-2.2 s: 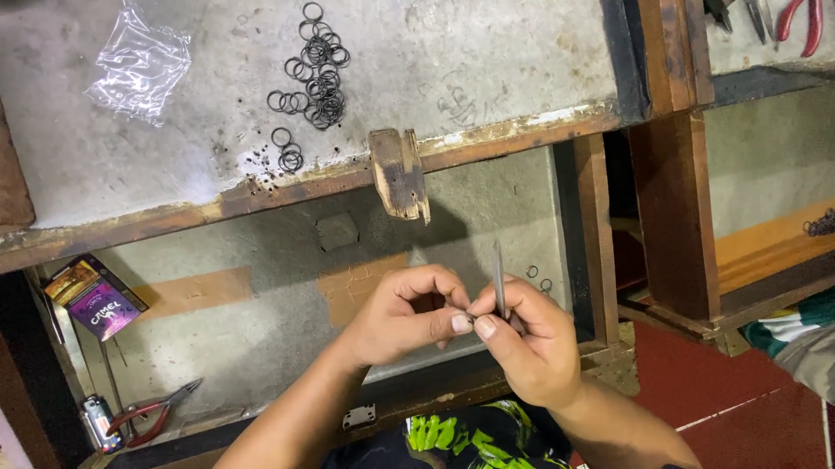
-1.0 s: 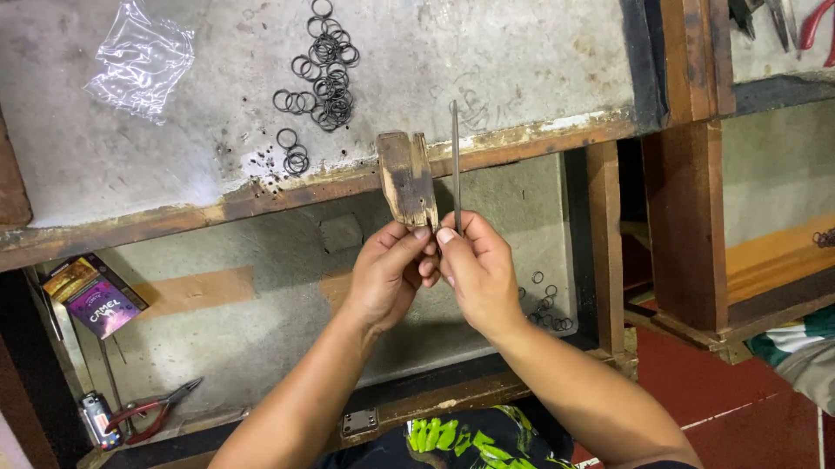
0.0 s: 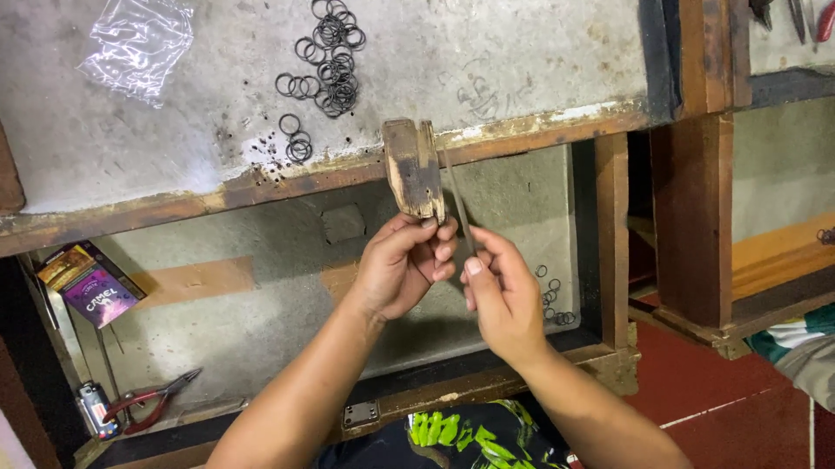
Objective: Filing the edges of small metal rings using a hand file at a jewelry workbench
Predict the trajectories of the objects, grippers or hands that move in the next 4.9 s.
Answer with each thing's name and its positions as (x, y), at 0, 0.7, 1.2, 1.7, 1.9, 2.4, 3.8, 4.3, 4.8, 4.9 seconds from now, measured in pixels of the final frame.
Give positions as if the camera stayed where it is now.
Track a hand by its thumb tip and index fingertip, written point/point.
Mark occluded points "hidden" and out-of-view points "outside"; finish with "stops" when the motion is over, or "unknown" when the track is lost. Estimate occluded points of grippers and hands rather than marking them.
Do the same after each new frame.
flat metal hand file: (463, 219) (462, 188) (467, 188) (461, 183) (463, 185) (470, 241) (471, 254) (457, 226) (454, 230) (444, 215)
right hand: (473, 263)/(469, 229) (448, 230)/(445, 218) (446, 228)/(439, 222) (448, 221)/(446, 213) (449, 221)/(446, 213) (483, 274)/(475, 237) (482, 289)/(478, 253) (467, 265)/(455, 230) (475, 274)/(464, 243) (468, 261)/(455, 231)

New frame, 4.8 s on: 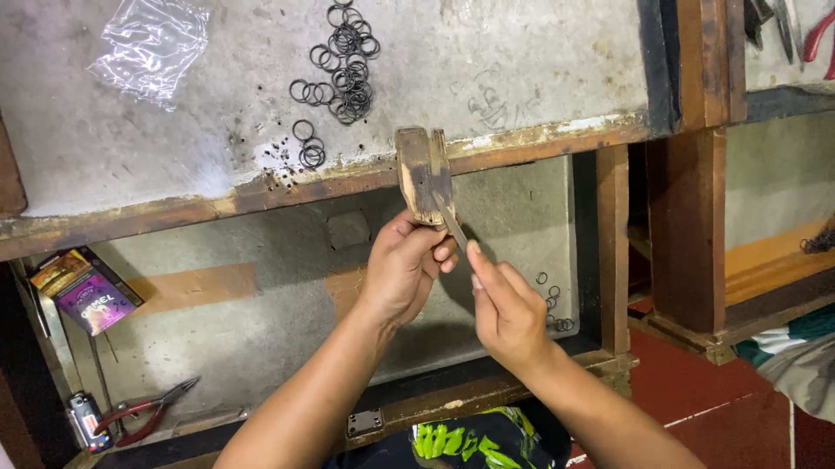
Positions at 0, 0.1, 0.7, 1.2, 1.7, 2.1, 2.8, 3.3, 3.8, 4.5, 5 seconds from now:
flat metal hand file: (461, 237) (450, 222) (474, 190) (468, 249) (468, 251) (467, 221) (473, 223) (451, 211) (455, 233) (456, 238) (461, 241)
right hand: (480, 281)/(471, 250) (474, 268)/(462, 238) (472, 232)/(472, 195) (493, 290)/(477, 261) (492, 291)/(476, 263) (493, 268)/(477, 237) (494, 272)/(481, 237) (473, 259)/(458, 229) (482, 279)/(466, 250) stops

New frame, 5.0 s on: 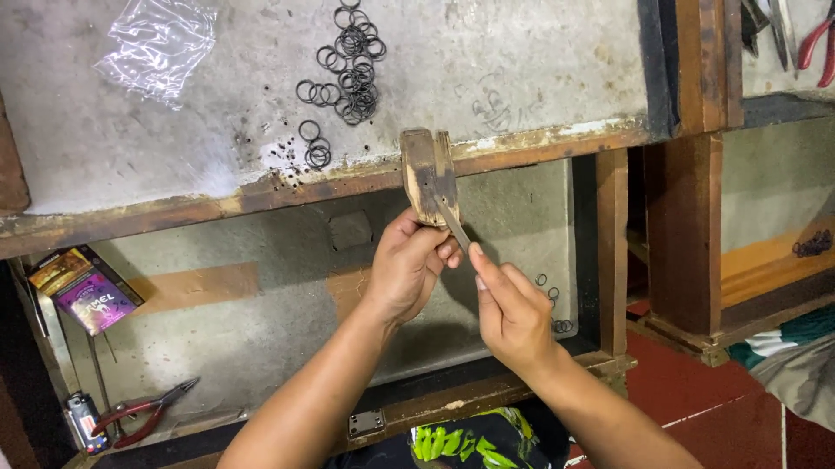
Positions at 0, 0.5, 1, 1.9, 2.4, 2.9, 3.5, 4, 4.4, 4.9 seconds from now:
flat metal hand file: (465, 242) (506, 237) (550, 292) (565, 296) (489, 225) (492, 229) (469, 215) (445, 225) (459, 225) (433, 227)
small dark metal ring: (446, 231) (476, 264) (497, 303) (494, 304) (452, 235) stops
left hand: (449, 229)/(450, 217) (468, 266)/(476, 254) (488, 307)/(494, 288) (485, 319)/(488, 302) (445, 241)/(447, 240) (446, 239)/(441, 238) (451, 235)/(448, 220) stops
right hand: (485, 280)/(470, 251) (484, 255)/(467, 225) (510, 297)/(501, 294) (508, 314)/(507, 301) (463, 234)/(462, 226) (466, 235)/(467, 230) (493, 235)/(472, 218) (464, 217)/(459, 218) (487, 222)/(485, 222) (467, 216)/(465, 222)

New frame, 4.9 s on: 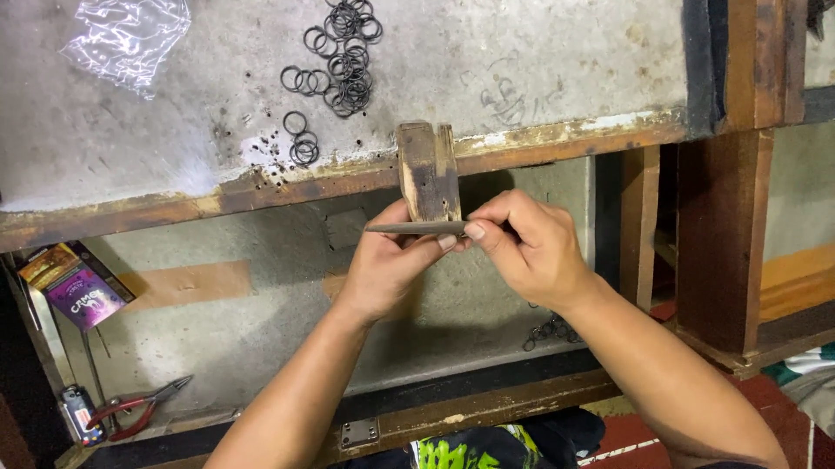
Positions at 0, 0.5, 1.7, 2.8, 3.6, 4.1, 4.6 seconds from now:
flat metal hand file: (433, 228) (465, 223) (490, 218) (497, 257) (508, 260) (501, 247) (474, 203)
small dark metal ring: (459, 237) (458, 233) (459, 230) (466, 264) (472, 266) (461, 256) (447, 242)
left hand: (457, 240)/(452, 214) (452, 239)/(448, 213) (454, 239)/(450, 213) (454, 264)/(461, 256) (459, 265)/(475, 277) (454, 261)/(464, 271) (449, 245)/(449, 256)
right hand: (471, 218)/(469, 224) (500, 221)/(498, 221) (519, 212)/(519, 216) (472, 271)/(478, 266) (487, 269)/(479, 275) (480, 265)/(470, 250) (494, 243)/(488, 216)

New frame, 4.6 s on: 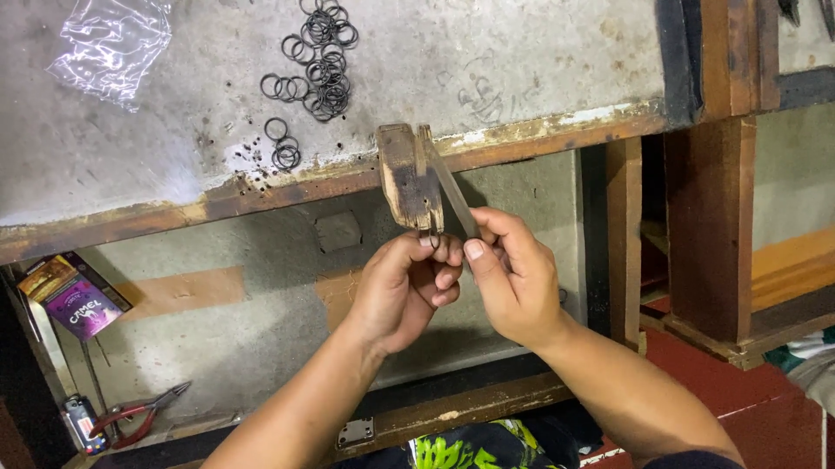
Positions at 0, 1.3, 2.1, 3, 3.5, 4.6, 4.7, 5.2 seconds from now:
flat metal hand file: (457, 202) (527, 351) (538, 351) (467, 198) (467, 197) (458, 228) (456, 230) (461, 225)
small dark metal ring: (433, 241) (474, 327) (480, 331) (435, 237) stops
left hand: (435, 244)/(435, 255) (466, 332)/(468, 311) (467, 339)/(468, 331) (426, 236)/(423, 237) (429, 242)/(423, 238) (424, 234)/(430, 226) stops
right hand: (477, 240)/(471, 214) (482, 342)/(484, 325) (484, 342)/(491, 321) (446, 237)/(444, 225) (447, 233)/(445, 219) (447, 229)/(447, 226) (452, 225)/(450, 226) (439, 244)/(446, 233)

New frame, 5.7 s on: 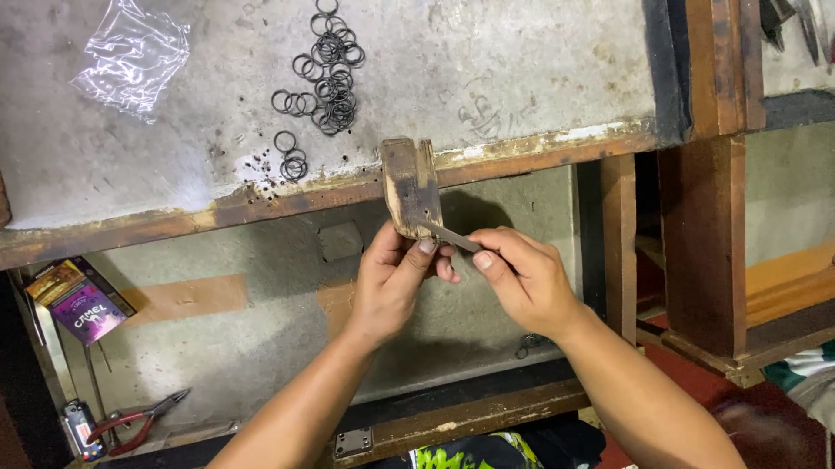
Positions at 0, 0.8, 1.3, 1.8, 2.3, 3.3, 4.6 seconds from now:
flat metal hand file: (463, 244) (502, 233) (482, 259) (461, 258) (474, 258) (471, 274) (502, 275)
left hand: (428, 239)/(435, 235) (432, 241)/(439, 241) (434, 252)/(430, 254) (437, 263)/(438, 263) (436, 253)/(443, 262) (438, 252)/(437, 248) (432, 254)/(433, 248)
right hand: (475, 247)/(459, 237) (519, 235)/(501, 231) (496, 281)/(490, 259) (481, 285)/(474, 257) (496, 294)/(493, 266) (487, 302)/(480, 270) (517, 327)/(518, 288)

